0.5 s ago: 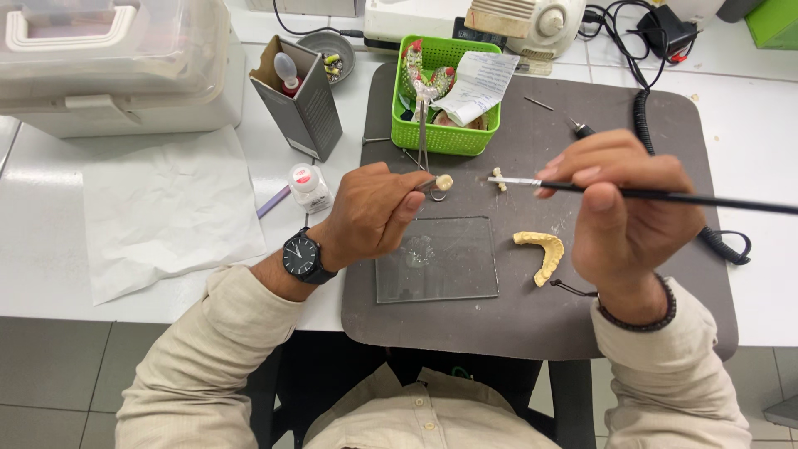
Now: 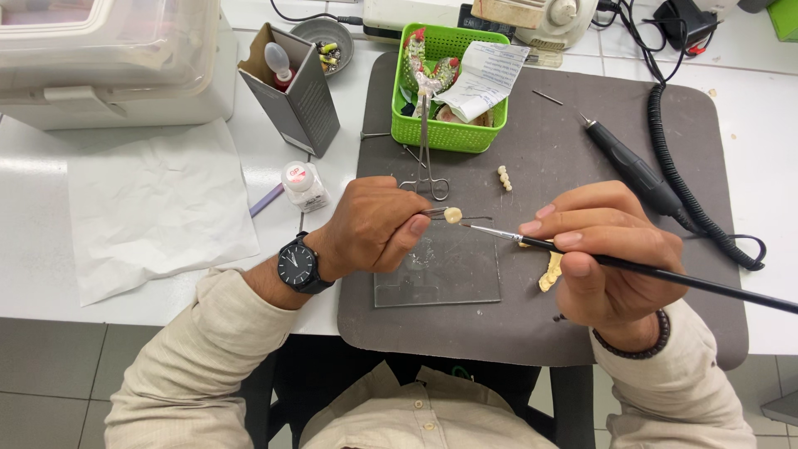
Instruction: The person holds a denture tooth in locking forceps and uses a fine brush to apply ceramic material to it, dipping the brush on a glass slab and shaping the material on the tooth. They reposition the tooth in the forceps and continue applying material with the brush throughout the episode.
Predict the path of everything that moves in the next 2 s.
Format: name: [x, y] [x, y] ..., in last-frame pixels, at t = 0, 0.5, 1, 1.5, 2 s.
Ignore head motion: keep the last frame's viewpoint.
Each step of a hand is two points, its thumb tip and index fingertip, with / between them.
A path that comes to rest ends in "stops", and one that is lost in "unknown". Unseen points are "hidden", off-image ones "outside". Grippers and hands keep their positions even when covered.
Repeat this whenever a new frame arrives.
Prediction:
fine black-handled brush: [630, 266] [622, 270] [622, 272] [620, 279] [616, 277]
cream denture tooth: [453, 215] [454, 219] [454, 221] [449, 221] [438, 200]
left hand: [426, 218]/[426, 217] [426, 220]/[427, 220] [425, 220]/[425, 222] [421, 222]/[419, 226] [412, 211]/[404, 229]
right hand: [574, 254]/[578, 233] [555, 251]/[564, 235] [558, 254]/[567, 238] [572, 263]/[585, 243] [545, 251]/[564, 234]

